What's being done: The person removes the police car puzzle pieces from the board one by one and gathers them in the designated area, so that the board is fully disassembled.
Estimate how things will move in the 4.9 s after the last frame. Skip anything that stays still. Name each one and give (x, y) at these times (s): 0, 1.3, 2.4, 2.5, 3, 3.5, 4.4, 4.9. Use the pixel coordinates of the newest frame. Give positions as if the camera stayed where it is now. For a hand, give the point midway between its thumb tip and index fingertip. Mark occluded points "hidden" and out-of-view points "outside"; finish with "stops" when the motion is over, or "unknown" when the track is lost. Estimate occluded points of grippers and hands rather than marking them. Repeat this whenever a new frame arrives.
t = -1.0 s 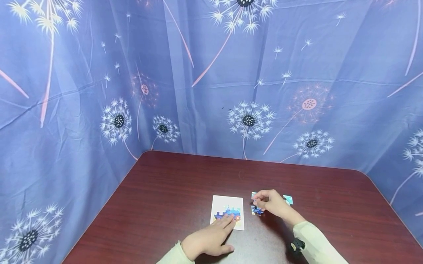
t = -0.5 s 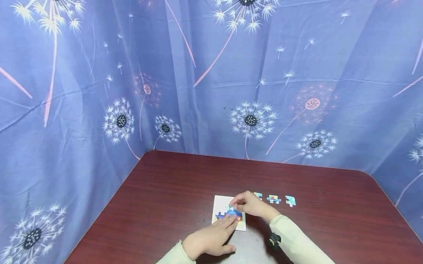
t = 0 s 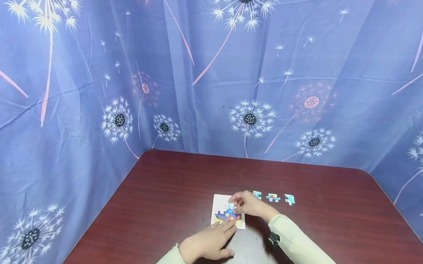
blue puzzle piece with car window: (229, 211) (228, 211) (247, 201) (251, 198) (266, 200) (275, 208) stops
right hand: (233, 208) (231, 206) (251, 194) (254, 193) (270, 195) (278, 203) (279, 207) (280, 208)

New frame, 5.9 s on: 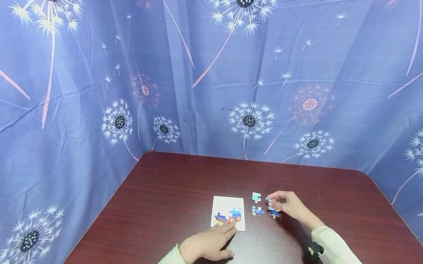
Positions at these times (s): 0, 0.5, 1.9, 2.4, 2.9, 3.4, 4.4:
turquoise and blue edge puzzle piece: (236, 213) (236, 213) (235, 212) (236, 212) (236, 212) (246, 204) (289, 211)
right hand: (270, 201) (251, 201) (238, 213) (239, 209) (239, 209) (248, 201) (293, 207)

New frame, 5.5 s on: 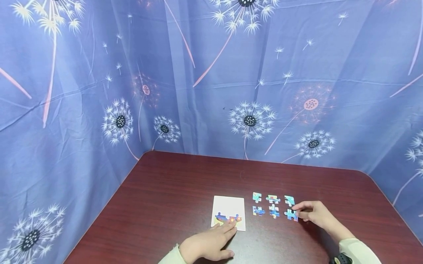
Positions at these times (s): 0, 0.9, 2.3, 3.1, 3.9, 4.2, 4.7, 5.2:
right hand: (296, 213) (292, 207) (230, 205) (224, 213) stops

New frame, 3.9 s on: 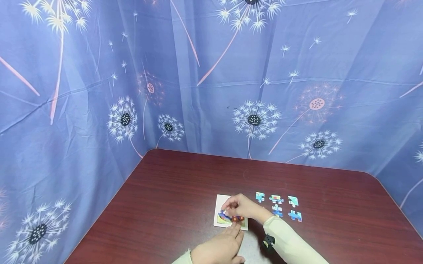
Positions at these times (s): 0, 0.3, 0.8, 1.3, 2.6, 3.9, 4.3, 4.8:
blue and yellow corner puzzle piece: (223, 218) (223, 218) (223, 217) (223, 217) (223, 217) (246, 202) (257, 209) (263, 224)
right hand: (227, 212) (227, 212) (225, 213) (226, 213) (225, 213) (246, 195) (259, 203) (266, 217)

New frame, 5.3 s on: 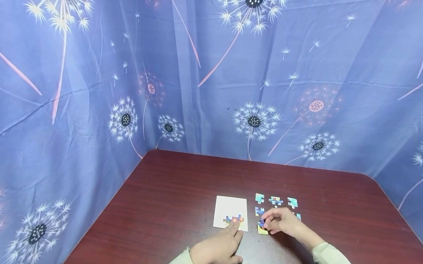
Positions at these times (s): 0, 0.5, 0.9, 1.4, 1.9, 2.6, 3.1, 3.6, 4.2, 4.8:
left hand: (245, 246) (245, 246) (244, 246) (245, 247) (245, 247) (230, 219) (221, 210) (221, 213) unknown
right hand: (265, 223) (265, 224) (265, 225) (266, 224) (266, 223) (262, 215) (249, 208) (233, 216) (233, 221) (233, 220)

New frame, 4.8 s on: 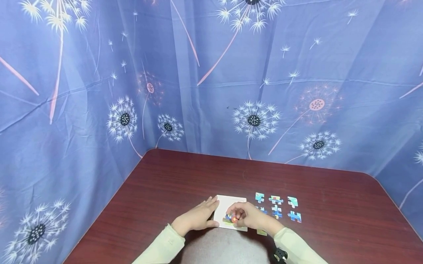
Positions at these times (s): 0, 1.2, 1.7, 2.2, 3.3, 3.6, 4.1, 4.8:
multicolored puzzle piece with yellow edge: (229, 219) (253, 213) (270, 220) (278, 231) stops
right hand: (233, 219) (257, 209) (275, 218) (284, 227) (283, 229) (283, 229) (280, 223) (260, 212)

